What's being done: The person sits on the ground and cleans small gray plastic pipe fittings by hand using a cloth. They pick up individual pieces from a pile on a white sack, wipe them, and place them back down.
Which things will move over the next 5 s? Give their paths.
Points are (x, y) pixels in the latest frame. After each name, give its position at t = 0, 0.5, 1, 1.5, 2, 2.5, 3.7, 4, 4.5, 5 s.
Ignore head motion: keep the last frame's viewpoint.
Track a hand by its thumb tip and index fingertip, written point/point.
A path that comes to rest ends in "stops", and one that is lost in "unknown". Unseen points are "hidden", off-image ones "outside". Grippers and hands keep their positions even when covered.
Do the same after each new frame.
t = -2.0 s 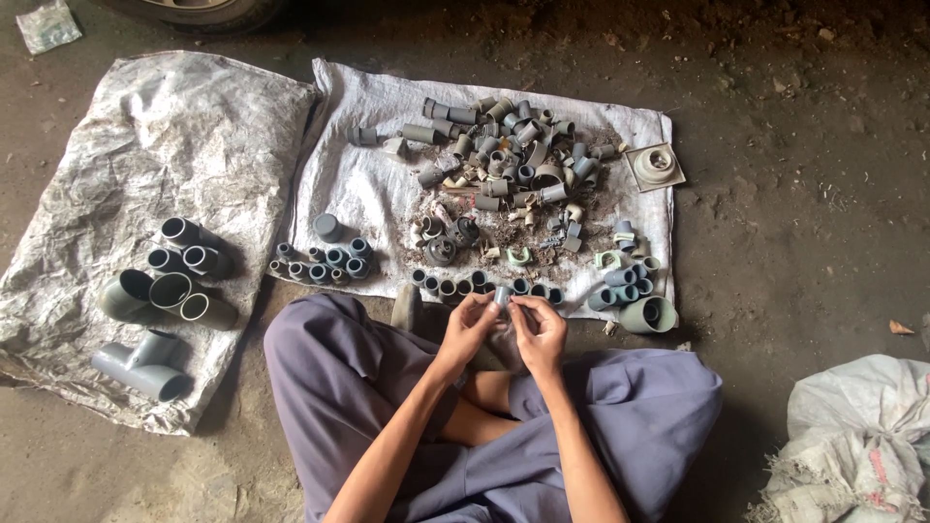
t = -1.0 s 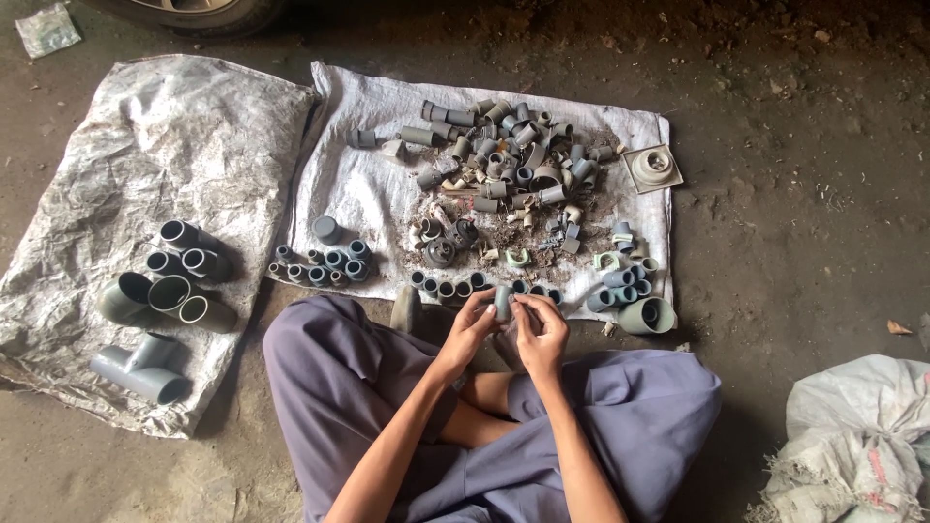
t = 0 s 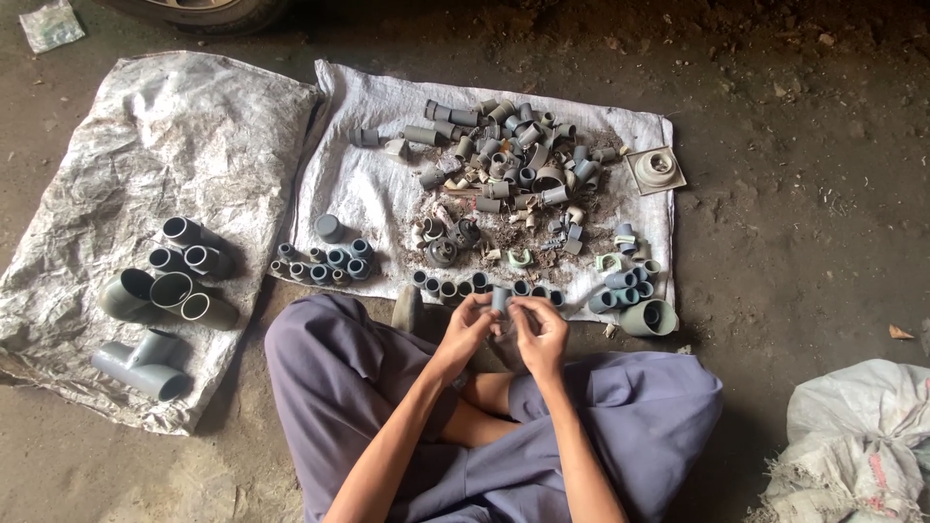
left hand: (497, 312)/(496, 302) (493, 304)/(491, 302) (491, 302)/(490, 289) (494, 305)/(488, 281) (500, 311)/(498, 292) (493, 303)/(507, 305) (486, 301)/(494, 297) (506, 312)/(506, 298) stops

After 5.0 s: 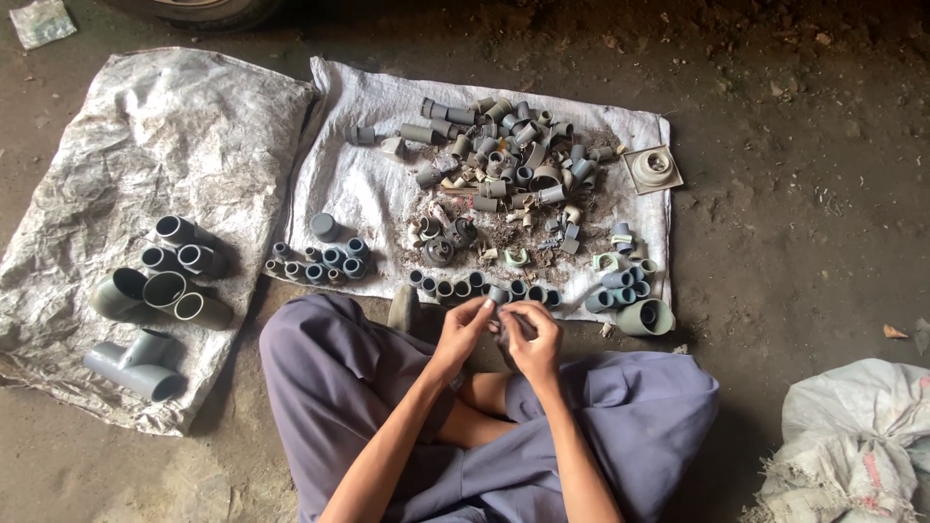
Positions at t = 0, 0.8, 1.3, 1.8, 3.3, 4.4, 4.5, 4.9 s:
left hand: (494, 301)/(502, 295) (495, 304)/(506, 300) (498, 308)/(503, 297) (493, 316)/(489, 294) (495, 305)/(484, 283) (483, 298)/(468, 280) (482, 298)/(468, 277) (477, 295)/(483, 306)

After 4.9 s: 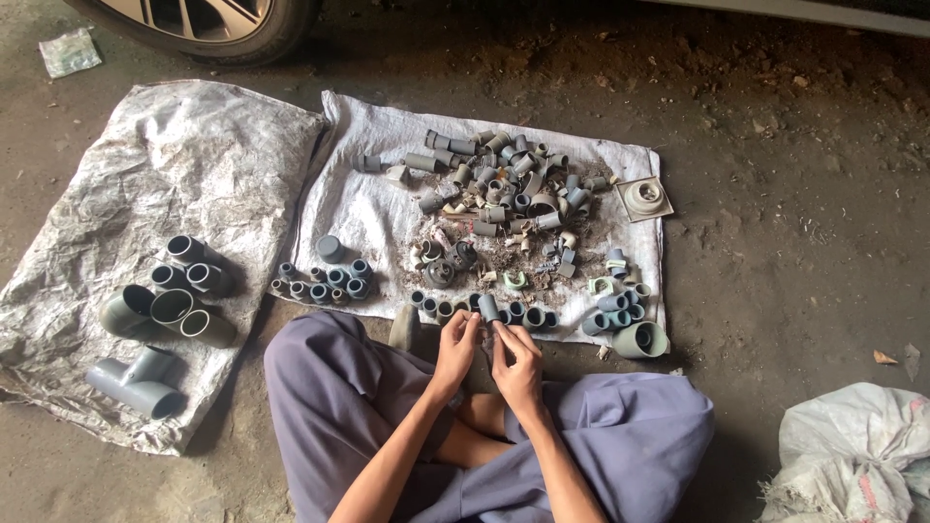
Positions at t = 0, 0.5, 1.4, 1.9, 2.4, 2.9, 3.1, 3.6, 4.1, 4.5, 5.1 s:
left hand: (477, 314)/(482, 325) (486, 317)/(464, 306) (486, 318)/(464, 294) (488, 322)/(471, 293) (467, 310)/(478, 310) (498, 327)/(471, 296) (495, 325)/(461, 293) (474, 312)/(445, 296) (485, 311)/(484, 295) (481, 315)/(484, 300) (473, 314)/(475, 297)

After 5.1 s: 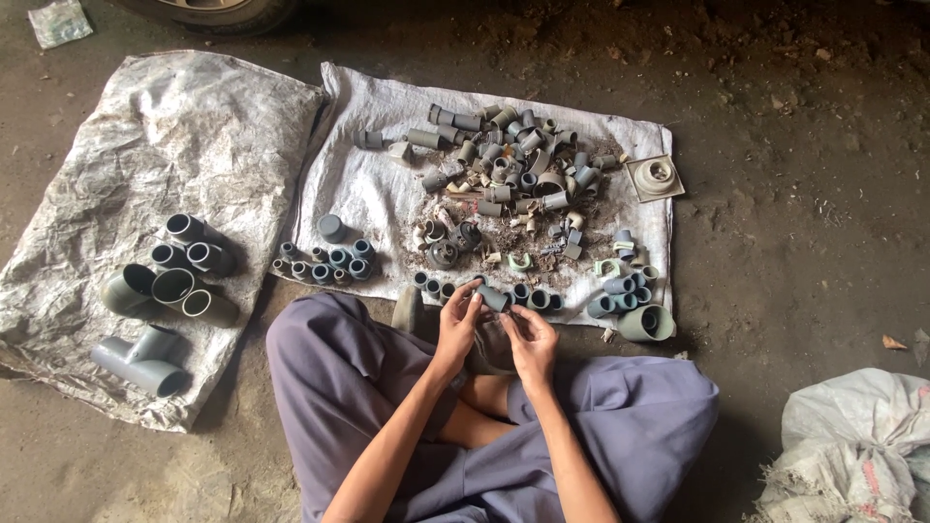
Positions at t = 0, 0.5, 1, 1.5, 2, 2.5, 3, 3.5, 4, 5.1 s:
gray-brown cloth: (493, 344) (495, 344) (484, 347) (482, 348) (489, 350) (489, 361) (482, 354) (486, 351) (491, 369) (484, 370)
left hand: (477, 295)/(479, 278) (487, 297)/(490, 286) (489, 302)/(478, 279) (485, 306)/(477, 280) (499, 302)/(500, 297) (497, 306)/(504, 311) (495, 301)/(487, 304) (494, 300)/(494, 303) (493, 303)/(498, 304) (487, 302)/(507, 290)
right hand: (500, 316)/(509, 307) (509, 315)/(513, 310) (500, 321)/(500, 310) (493, 328)/(492, 317) (501, 331)/(495, 313) (500, 333)/(496, 325) (487, 337)/(488, 319) (497, 331)/(493, 316) (498, 332)/(489, 332) (488, 338)/(482, 328)

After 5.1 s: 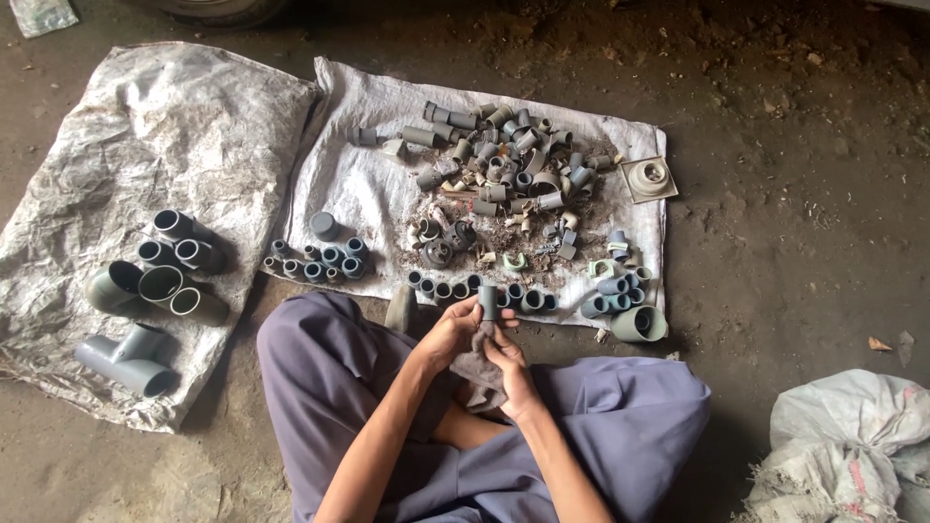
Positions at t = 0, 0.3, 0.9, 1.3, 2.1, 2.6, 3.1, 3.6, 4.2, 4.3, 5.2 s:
small gray pipe coupling: (488, 302) (458, 281) (474, 297) (479, 291) (488, 299) (485, 300) (489, 303) (482, 298) (494, 298) (492, 297) (489, 306)
gray-brown cloth: (480, 370) (474, 369) (489, 335) (483, 340) (485, 347) (481, 348) (487, 348) (478, 348) (483, 349) (481, 349) (486, 374)
left hand: (484, 303)/(503, 290) (456, 281)/(470, 267) (485, 293)/(486, 288) (477, 294)/(475, 274) (483, 304)/(483, 288) (479, 303)/(478, 286) (485, 306)/(485, 285) (486, 304)/(481, 284) (494, 310)/(486, 289) (494, 303)/(490, 291) (494, 314)/(496, 319)
right hand: (484, 338)/(478, 328) (479, 337)/(473, 337) (500, 324)/(499, 300) (494, 328)/(490, 305) (499, 330)/(495, 312) (493, 326)/(496, 317) (497, 327)/(502, 320) (490, 333)/(486, 313) (497, 332)/(496, 313) (495, 333)/(493, 313) (493, 343)/(487, 325)

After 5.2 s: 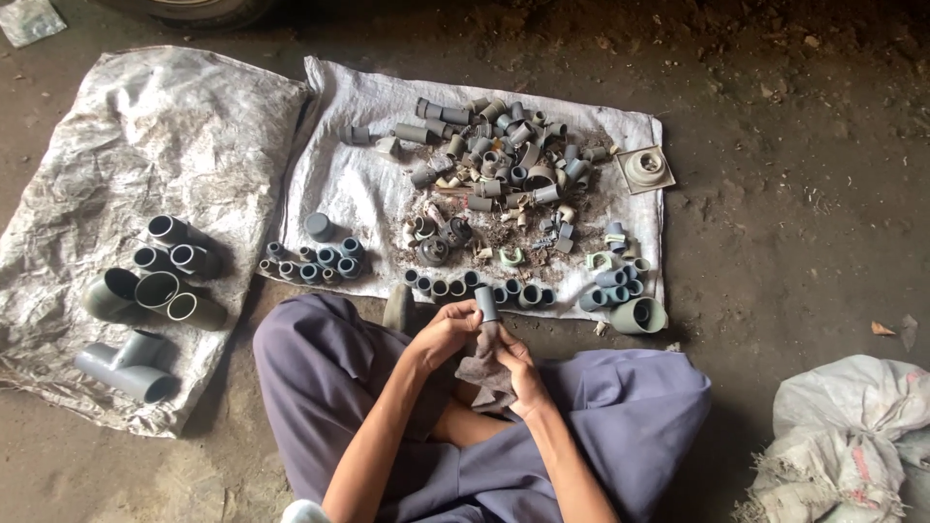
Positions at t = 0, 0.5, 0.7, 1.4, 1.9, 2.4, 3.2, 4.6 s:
small gray pipe coupling: (485, 304) (482, 303) (488, 305) (485, 311) (416, 247) (390, 255) (397, 264) hidden
gray-brown cloth: (485, 372) (482, 365) (488, 375) (487, 378) (490, 340) (495, 334) (505, 335) (506, 337)
left hand: (490, 312)/(492, 317) (482, 309)/(487, 303) (488, 309)/(492, 304) (480, 312)/(491, 303) (429, 256)/(411, 236) (396, 270)/(398, 260) (397, 272)/(401, 263) (427, 282)/(429, 267)
right hand: (491, 341)/(485, 323) (486, 337)/(479, 326) (493, 344)/(486, 332) (492, 352)/(493, 344) (505, 317)/(510, 295) (507, 314)/(516, 292) (518, 311)/(524, 291) (521, 309)/(528, 290)

